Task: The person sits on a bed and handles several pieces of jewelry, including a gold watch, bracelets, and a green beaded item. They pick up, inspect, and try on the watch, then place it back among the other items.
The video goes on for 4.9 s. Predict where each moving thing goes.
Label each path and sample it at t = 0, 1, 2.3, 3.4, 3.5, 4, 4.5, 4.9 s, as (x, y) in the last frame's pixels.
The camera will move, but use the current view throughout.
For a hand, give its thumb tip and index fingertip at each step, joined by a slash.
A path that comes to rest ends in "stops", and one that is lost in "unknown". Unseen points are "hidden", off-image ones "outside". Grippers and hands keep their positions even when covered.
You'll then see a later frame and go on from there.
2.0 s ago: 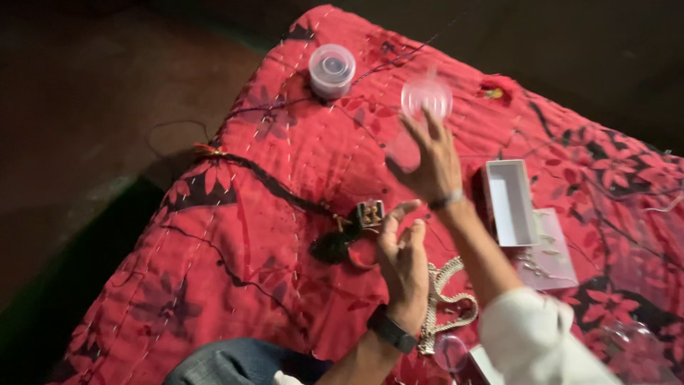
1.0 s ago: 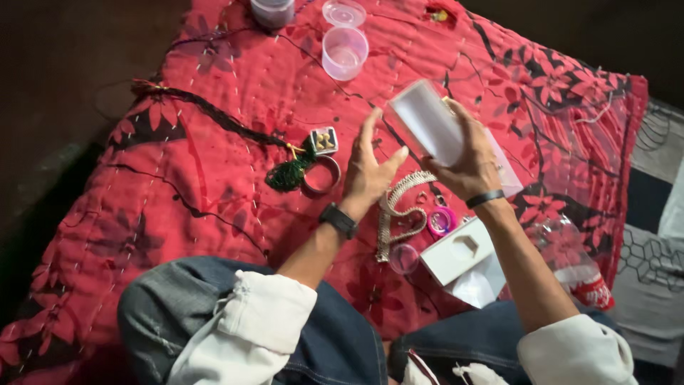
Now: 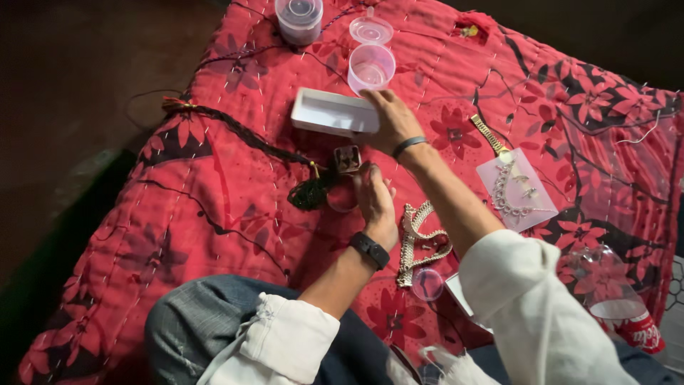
open white rectangular box: (335, 113) (314, 116) stops
white box with cutout insert: (457, 292) (536, 319) (623, 321) (573, 364) stops
silver anklet chain: (439, 242) (439, 242) (449, 249) (429, 223) (431, 220) (406, 204) (402, 215) (405, 219)
left hand: (373, 169)/(374, 166) (378, 209)/(393, 184) (430, 260)/(437, 246) (402, 219)/(408, 199) (407, 221)/(412, 204) (374, 239)/(376, 226) (361, 240)/(362, 238) (405, 235)/(393, 230)
right hand: (358, 138)/(363, 89) (552, 313)/(571, 281) (548, 287)/(602, 249) (449, 223)/(456, 208) (468, 206)/(470, 187) (436, 188)/(420, 165) (451, 205)/(432, 177) (463, 205)/(457, 191)

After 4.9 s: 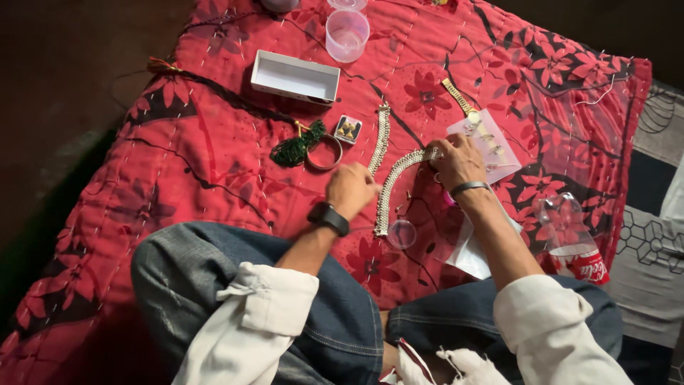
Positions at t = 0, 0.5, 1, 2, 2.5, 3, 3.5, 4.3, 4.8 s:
silver anklet chain: (392, 179) (396, 176) (392, 164) (383, 158) stops
small clear earring case: (347, 128) (347, 128) (347, 128) (347, 128) (374, 118) (403, 130) (409, 140) (396, 133) (373, 122)
gold earrings on black pad: (347, 128) (347, 128) (347, 128) (347, 128) (375, 118) (404, 131) (410, 140) (394, 136) (371, 125)
left hand: (382, 186)/(372, 182) (392, 215)/(380, 202) (386, 198)/(377, 197) (375, 167)/(373, 159) (353, 124)/(347, 120) (391, 142)/(395, 124) (397, 145)/(410, 131) (387, 148)/(382, 129) (370, 139)/(365, 125)
right hand: (436, 161)/(431, 148) (430, 158)/(429, 151) (422, 132)/(420, 125) (384, 144)/(380, 123) (372, 132)/(386, 97) (408, 149)/(413, 119) (422, 141)/(425, 121) (416, 109)/(411, 107) (389, 104)/(385, 99)

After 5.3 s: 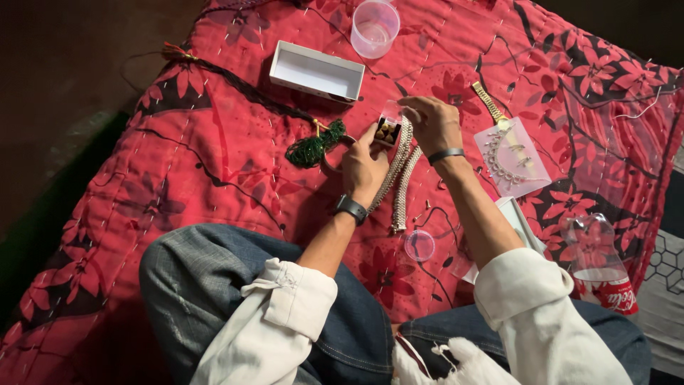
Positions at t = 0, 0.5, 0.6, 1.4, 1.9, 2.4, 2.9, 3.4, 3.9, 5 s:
gold earrings on black pad: (387, 132) (385, 132) (384, 131) (397, 125) (401, 130) (402, 128) (401, 127) (407, 126) (436, 161) (433, 177)
left hand: (381, 150)/(375, 123) (383, 149)/(371, 121) (383, 150)/(370, 123) (384, 139)/(376, 118) (396, 136)/(392, 122) (392, 132)/(389, 123) (391, 135)/(386, 117) (396, 136)/(393, 119) (387, 135)/(389, 120) (388, 141)/(384, 120)
right hand: (405, 110)/(403, 100) (389, 143)/(392, 133) (391, 141)/(391, 130) (404, 128)/(405, 121) (414, 135)/(414, 127) (414, 132)/(414, 123) (412, 133)/(411, 123) (423, 128)/(424, 111) (448, 160)/(450, 149) (417, 181)/(426, 168)

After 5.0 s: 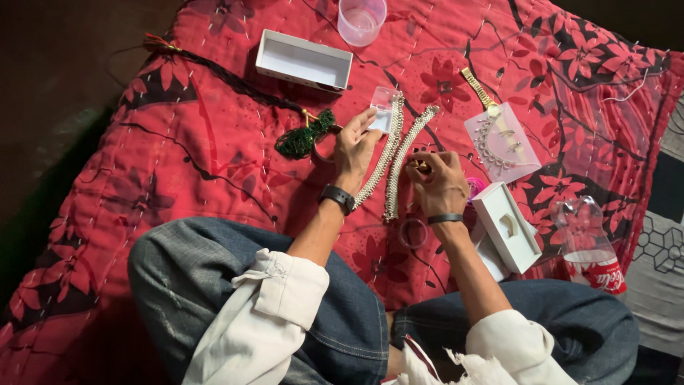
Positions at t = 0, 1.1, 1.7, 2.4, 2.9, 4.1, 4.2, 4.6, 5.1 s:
small clear earring case: (381, 115) (369, 84) stops
necklace set on pale plastic card: (502, 143) (502, 143) (502, 143) (496, 138) (525, 158) (544, 166) stops
gold wristwatch: (493, 109) (493, 109) (493, 109) (493, 109) (493, 109) (411, 158) (399, 162) (370, 157) (350, 190)
left hand: (377, 130)/(373, 110) (383, 124)/(377, 105) (372, 132)/(375, 125) (380, 137)/(380, 122) (379, 141)/(380, 124) (406, 141)/(418, 156) (403, 138)/(416, 149) (380, 133)/(384, 112) (375, 130)/(388, 97)
right hand: (407, 170)/(415, 156) (388, 75)/(390, 68) (325, 79)/(328, 59) (491, 162)/(521, 136) (547, 171)/(562, 149) (417, 168)/(420, 147) (399, 178)/(412, 147) (360, 187)/(370, 170) (339, 203)/(359, 174)

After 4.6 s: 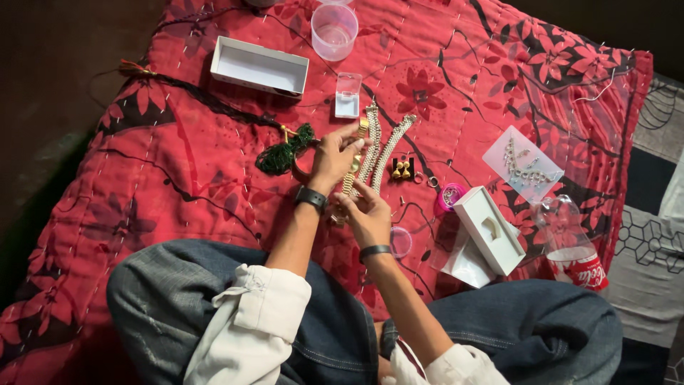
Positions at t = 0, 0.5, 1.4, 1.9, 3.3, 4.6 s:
gold wristwatch: (354, 166) (330, 199) (344, 149) (392, 150) stops
metal bangle: (306, 159) (306, 159) hidden hidden (342, 155) (340, 152)
left hand: (362, 142)/(365, 120) (357, 139)/(367, 107) (348, 153)/(349, 140) (338, 159)/(341, 154) (339, 168)/(342, 160) (336, 156)/(344, 146)
right hand: (345, 196)/(354, 178) (324, 214)/(342, 184) (383, 156)/(392, 135) (420, 220)/(420, 197) (380, 204)/(382, 179) (357, 161)/(356, 141)

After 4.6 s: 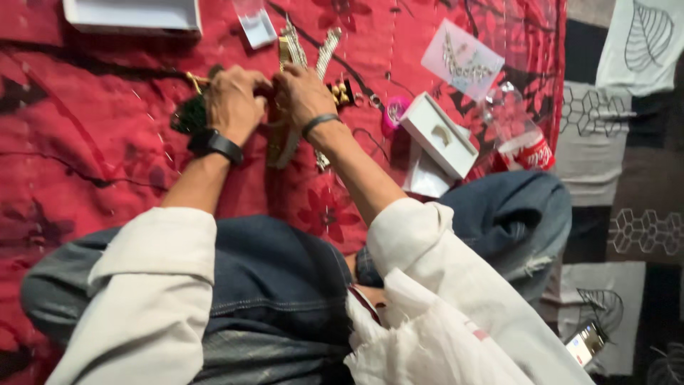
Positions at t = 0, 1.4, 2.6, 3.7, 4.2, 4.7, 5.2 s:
metal bangle: (265, 94) (284, 91) (283, 94) (277, 78) (297, 71) (301, 49) (310, 16)
left hand: (263, 99)/(269, 86) (280, 96)/(283, 93) (273, 101)/(279, 91) (264, 83)/(262, 64) (294, 71)/(296, 58) (299, 50)/(307, 40) (286, 31)/outside
right hand: (289, 101)/(282, 78) (298, 96)/(297, 78) (290, 103)/(289, 92) (302, 125)/(313, 82) (286, 102)/(306, 36) (323, 72)/(336, 48) outside

